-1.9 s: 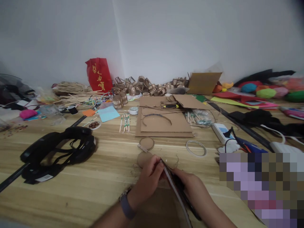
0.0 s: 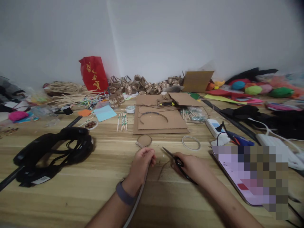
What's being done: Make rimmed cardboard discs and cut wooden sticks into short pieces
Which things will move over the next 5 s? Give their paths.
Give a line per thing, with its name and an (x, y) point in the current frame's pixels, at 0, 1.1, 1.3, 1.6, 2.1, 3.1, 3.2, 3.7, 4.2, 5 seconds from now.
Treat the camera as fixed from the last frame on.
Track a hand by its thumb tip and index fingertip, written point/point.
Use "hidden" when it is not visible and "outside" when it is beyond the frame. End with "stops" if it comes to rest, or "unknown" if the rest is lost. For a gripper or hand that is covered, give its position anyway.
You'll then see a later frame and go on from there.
black scissors: (179, 164) (196, 136) (198, 133) stops
long corrugated cardboard strip: (140, 193) (143, 193) (142, 193) (175, 182) (171, 150) (188, 163) (188, 163) (194, 162) (198, 164) (215, 169)
left hand: (155, 151)/(154, 154) (156, 152)/(156, 157) (155, 151)/(153, 156) (149, 147)/(148, 152) (150, 150)/(150, 152) (157, 157)/(157, 158) (159, 159)/(159, 163) (159, 183)/(161, 178) unknown

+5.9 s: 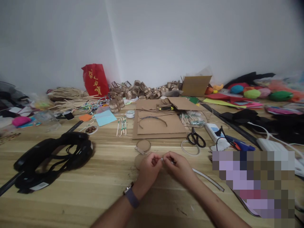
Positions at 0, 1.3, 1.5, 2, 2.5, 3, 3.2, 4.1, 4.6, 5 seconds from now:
long corrugated cardboard strip: (195, 171) (192, 168) (189, 161) (189, 156) (188, 156) (189, 158) (176, 155) (158, 143) (161, 143) (166, 148)
white tape backing strip: hidden hidden hidden hidden hidden (165, 159) (168, 153) (222, 137) (197, 125) hidden
left hand: (160, 160)/(161, 161) (159, 160)/(161, 162) (159, 160)/(161, 164) (160, 161)/(161, 167) (159, 162)/(161, 166) (159, 161)/(161, 163) (153, 153)/(154, 156) (134, 147)/(136, 142) (136, 146)/(141, 140) (141, 148)/(144, 146)
right hand: (165, 158)/(165, 163) (164, 160)/(163, 162) (164, 160)/(164, 163) (165, 160)/(165, 166) (166, 162)/(165, 166) (167, 159)/(168, 163) (173, 154)/(173, 156) (235, 133)/(233, 133) (193, 122)/(192, 125) (157, 148)/(157, 144)

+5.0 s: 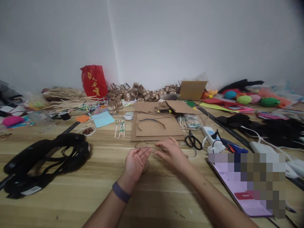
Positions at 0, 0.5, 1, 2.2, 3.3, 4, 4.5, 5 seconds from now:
long corrugated cardboard strip: (164, 150) (167, 164) (167, 175) (186, 169) (172, 161) (165, 170) (163, 182) (172, 198)
plain cardboard disc: (144, 166) (142, 163) (148, 162) (157, 166) (175, 190) (158, 192) (157, 187) (155, 173)
left hand: (140, 150)/(142, 148) (143, 165)/(135, 162) (147, 164)/(146, 161) (153, 167)/(153, 169) (173, 189)/(175, 183) (153, 189)/(164, 197) (152, 181)/(162, 186) (153, 170)/(159, 171)
right hand: (155, 151)/(155, 147) (172, 165)/(175, 169) (173, 175)/(173, 178) (171, 172)/(171, 175) (172, 155)/(174, 159) (174, 171)/(170, 171) (169, 176)/(163, 178) (168, 174)/(166, 180)

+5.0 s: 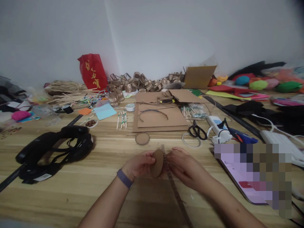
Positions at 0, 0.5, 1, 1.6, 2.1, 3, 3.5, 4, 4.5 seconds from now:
long corrugated cardboard strip: (174, 187) (180, 180) (177, 172) (184, 160) (193, 154) (185, 154) (185, 156) (183, 157) (183, 158)
plain cardboard disc: (157, 163) (160, 164) (163, 171) (154, 144) (168, 154) (167, 152) (166, 154) (166, 155) (167, 156)
left hand: (155, 160)/(161, 161) (157, 162)/(166, 159) (159, 167)/(168, 166) (157, 146)/(155, 141) (164, 156)/(165, 156) (162, 154)/(163, 153) (161, 155)/(162, 154) (161, 156)/(163, 157) (162, 157)/(162, 158)
right hand: (171, 163)/(169, 170) (170, 153)/(164, 154) (176, 154)/(168, 155) (181, 159)/(179, 163) (176, 158)/(175, 161) (175, 159)/(173, 160) (175, 160)/(173, 162) (176, 159)/(176, 162) (177, 159)/(177, 161)

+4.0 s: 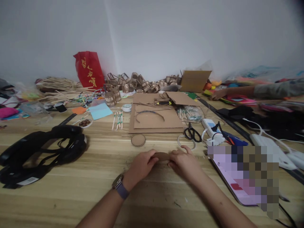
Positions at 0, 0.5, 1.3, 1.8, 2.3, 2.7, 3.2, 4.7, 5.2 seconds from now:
long corrugated cardboard strip: (178, 159) (178, 160) (178, 159) (178, 159) (176, 161) (173, 160) (173, 159) (169, 146) (170, 145)
plain cardboard disc: (161, 156) (163, 158) (163, 158) (163, 156) (161, 158) (160, 157) (160, 157) (151, 141) (156, 145)
left hand: (157, 158)/(158, 159) (157, 159)/(158, 160) (158, 159)/(158, 160) (158, 159)/(158, 160) (148, 148)/(149, 148) (154, 164)/(154, 163) (155, 162)/(155, 162) (150, 143)/(151, 137) (154, 147)/(155, 145)
right hand: (171, 161)/(171, 164) (172, 161)/(172, 163) (172, 161)/(172, 163) (169, 159)/(165, 157) (168, 157)/(168, 161) (169, 157)/(168, 160) (168, 157)/(169, 161) (173, 147)/(173, 145) (174, 147)/(174, 145)

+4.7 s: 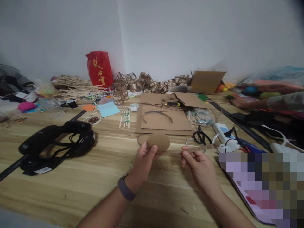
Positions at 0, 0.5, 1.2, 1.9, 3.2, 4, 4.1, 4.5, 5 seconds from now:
long corrugated cardboard strip: (178, 149) (179, 148) (179, 152) (173, 158) (173, 159) (173, 158) (173, 158) (171, 159) (171, 156)
plain cardboard disc: (159, 142) (165, 147) (169, 153) (168, 155) (167, 155) (167, 154) (166, 155) (166, 157) (169, 156)
left hand: (158, 145)/(158, 139) (163, 148)/(163, 146) (164, 154)/(163, 156) (165, 157)/(163, 156) (158, 149)/(161, 150) (153, 144)/(159, 137) (151, 141)/(160, 139) (160, 148)/(165, 148) (163, 150)/(162, 150)
right hand: (183, 151)/(182, 148) (183, 150)/(183, 149) (180, 153)/(181, 154) (176, 157)/(181, 165) (174, 157)/(178, 165) (175, 156)/(181, 165) (175, 156)/(180, 165) (173, 159)/(176, 165) (180, 156)/(178, 154)

